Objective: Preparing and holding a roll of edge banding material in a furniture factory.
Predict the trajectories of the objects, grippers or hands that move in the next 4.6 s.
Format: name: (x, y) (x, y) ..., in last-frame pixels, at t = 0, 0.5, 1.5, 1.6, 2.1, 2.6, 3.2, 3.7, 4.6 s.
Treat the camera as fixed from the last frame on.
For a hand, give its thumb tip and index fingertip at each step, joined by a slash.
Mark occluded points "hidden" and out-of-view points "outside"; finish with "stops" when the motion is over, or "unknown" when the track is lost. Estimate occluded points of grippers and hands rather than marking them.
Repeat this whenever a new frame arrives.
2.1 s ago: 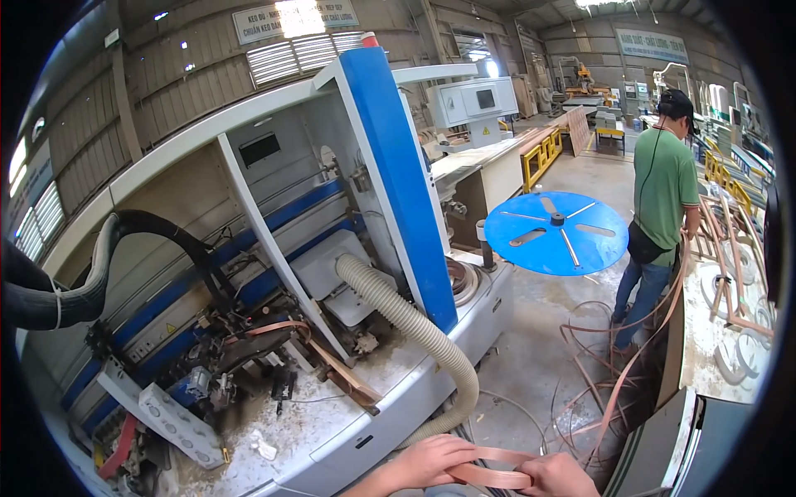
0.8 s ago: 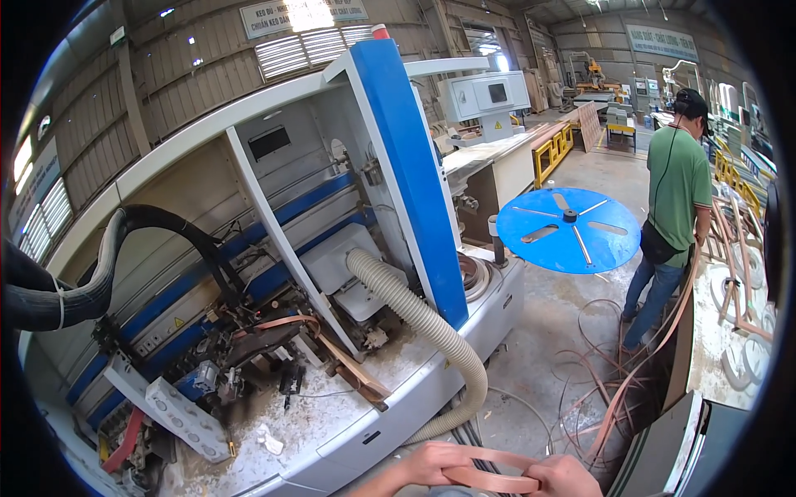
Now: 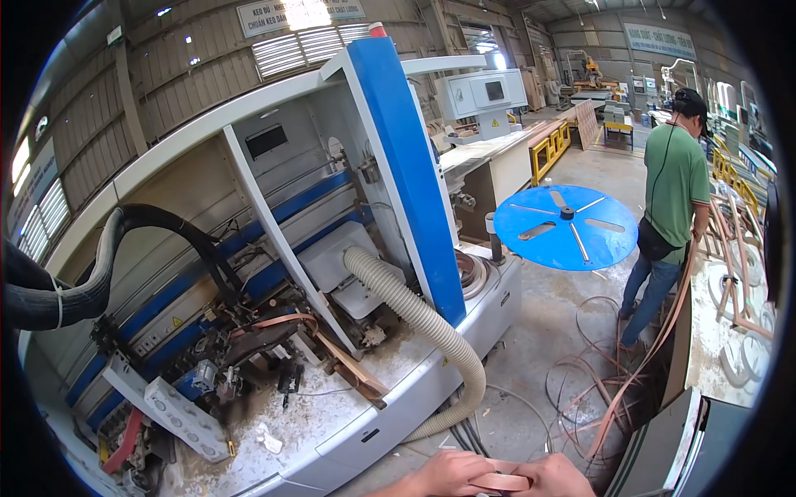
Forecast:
roll of pinkish-brown edge banding: (500, 478) (493, 471) (487, 475) (487, 474) (489, 480) (493, 481) (484, 469) (481, 474) (482, 485)
left hand: (498, 492)/(507, 470) (466, 478)/(480, 463) (457, 485)/(468, 464) (463, 484)/(473, 462) (465, 487)/(470, 470) (483, 489)/(490, 471) (455, 474)/(453, 457) (450, 478)/(453, 460) (462, 492)/(468, 477)
right hand: outside/(516, 478) (512, 487)/(521, 476) (516, 495)/(520, 480) (513, 493)/(518, 481) (513, 496)/(516, 481) (503, 494)/(508, 481) (511, 492)/(521, 476) outside/(512, 491) outside/(491, 482)

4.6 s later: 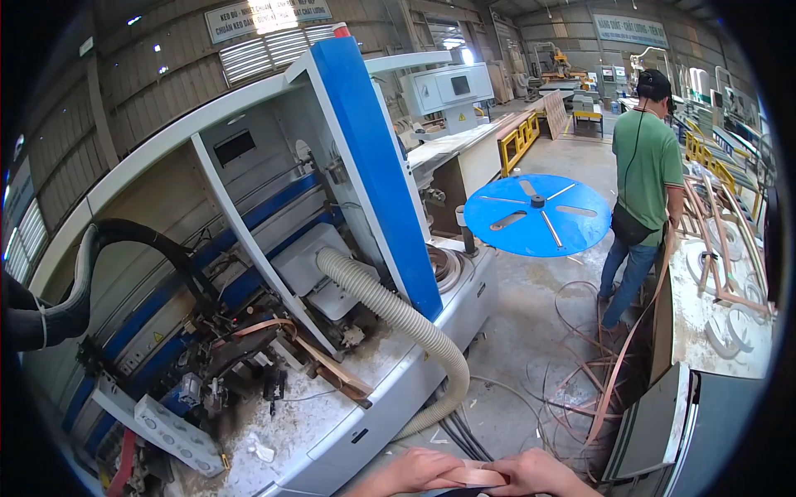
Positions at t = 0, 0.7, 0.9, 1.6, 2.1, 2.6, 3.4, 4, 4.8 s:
left hand: (455, 483)/(460, 468) (455, 480)/(466, 459) (458, 477)/(459, 457) (454, 479)/(459, 450) (441, 472)/(441, 452) (449, 468)/(452, 445) (456, 468)/(457, 450) (453, 483)/(460, 469) (482, 490)/(490, 470)
right hand: (488, 493)/(483, 472) (493, 486)/(490, 467) (495, 486)/(492, 469) (500, 485)/(495, 468) (501, 484)/(500, 461) (496, 485)/(494, 471) (503, 488)/(506, 470) outside/(487, 477) (488, 496)/(486, 475)

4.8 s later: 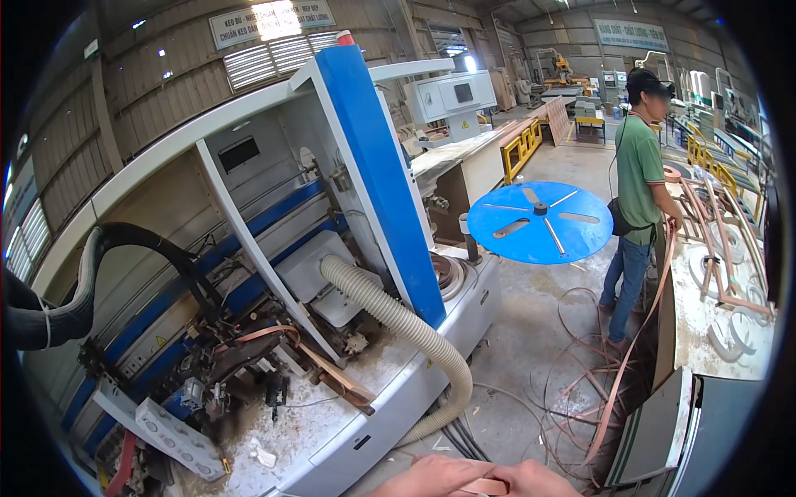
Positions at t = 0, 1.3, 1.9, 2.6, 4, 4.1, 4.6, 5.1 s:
roll of pinkish-brown edge banding: (483, 485) (470, 483) (483, 485) (471, 477) (477, 472) (475, 473) (478, 474) (473, 469)
left hand: (484, 495)/(491, 475) (441, 489)/(446, 474) (482, 494)/(495, 470) (462, 482)/(463, 461) (457, 483)/(460, 464) (461, 483)/(464, 463) (456, 483)/(459, 467) (457, 475)/(462, 452)
right hand: outside/(488, 480) outside/(499, 485) outside/(492, 483) (487, 492)/(490, 479) (500, 486)/(496, 469) (498, 487)/(495, 474) stops

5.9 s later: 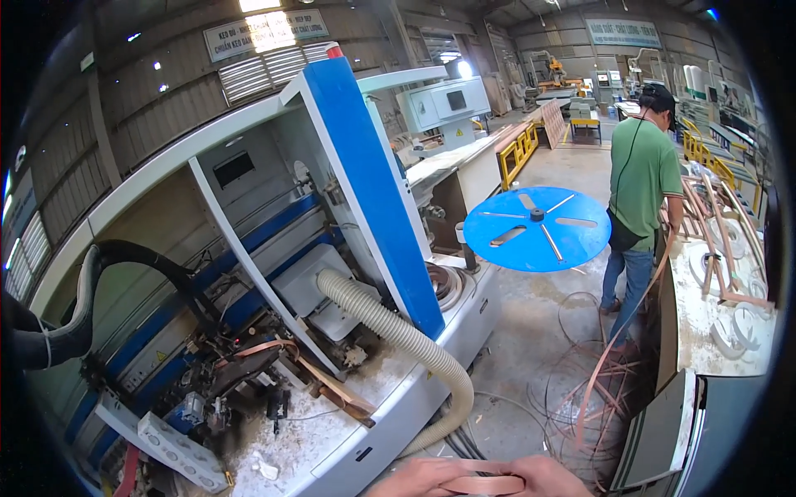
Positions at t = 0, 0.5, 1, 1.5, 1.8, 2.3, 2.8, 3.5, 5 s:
roll of pinkish-brown edge banding: (483, 482) (484, 486) (477, 486) (473, 487) (467, 493) (472, 493) (465, 496) (475, 492) (487, 493)
left hand: (468, 496)/(480, 477) outside/(485, 478) outside/(465, 481) (453, 495)/(465, 480) outside/(448, 489) outside/(470, 485) outside/(443, 490) outside/(452, 483) (451, 495)/(446, 482)
right hand: outside/(495, 474) (492, 495)/(494, 482) outside/(498, 493) outside/(500, 489) outside/(498, 494) outside/(492, 493) outside/(493, 494) outside/(502, 491) outside

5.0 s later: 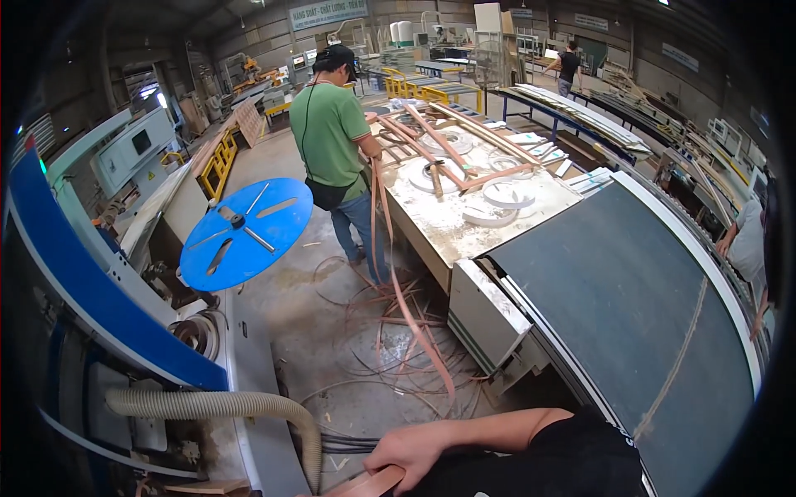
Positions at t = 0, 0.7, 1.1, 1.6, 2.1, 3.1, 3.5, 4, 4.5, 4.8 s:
roll of pinkish-brown edge banding: (367, 485) (363, 479) (357, 482) (350, 451) (353, 458) (353, 462) (352, 465) (355, 462) (349, 460) (346, 470)
left hand: outside outside/(337, 489) outside/(322, 496) (329, 472)/(308, 461) (352, 481)/(319, 453) (362, 475)/(337, 465) (364, 475)/(337, 465) (363, 474)/(338, 465) (345, 477)/(320, 466) (336, 492)/(306, 477)
right hand: (401, 492)/(389, 478) (386, 489)/(364, 468) (392, 486)/(374, 470) (396, 458)/(383, 442) (388, 466)/(387, 451) (364, 469)/(352, 450) (354, 460)/(350, 453) (354, 455)/(341, 441) (391, 469)/(355, 441) (398, 477)/(380, 461)

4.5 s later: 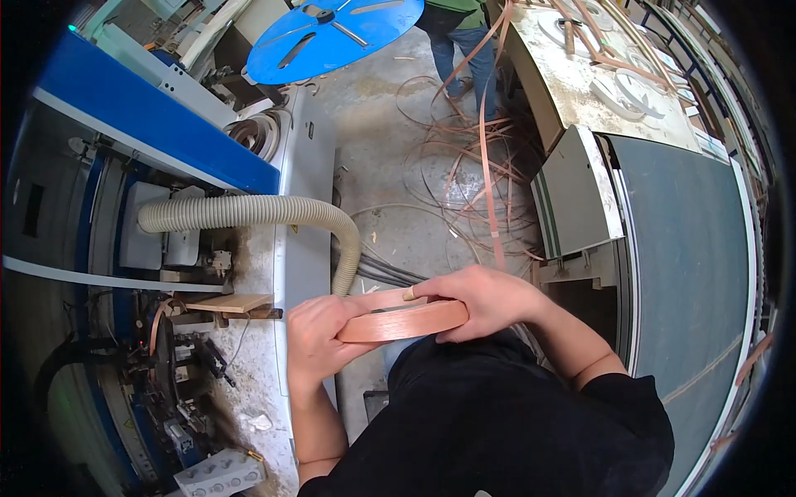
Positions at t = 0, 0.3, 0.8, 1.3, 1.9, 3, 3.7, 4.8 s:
roll of pinkish-brown edge banding: (400, 317) (390, 328) (377, 330) (392, 341) (383, 341) (400, 343) (399, 336) (394, 341)
left hand: (387, 339)/(362, 318) (367, 353)/(338, 327) (355, 357)/(328, 316) (384, 367)/(368, 340) (370, 367)/(349, 343) (398, 363)/(387, 339) (387, 356)/(378, 338) (388, 364)/(370, 330)
right hand: (443, 343)/(415, 293) (447, 356)/(433, 328) (429, 356)/(425, 338) (431, 354)/(414, 331) (430, 336)/(412, 322) (425, 344)/(414, 328) (423, 339)/(398, 311) (428, 343)/(409, 325)

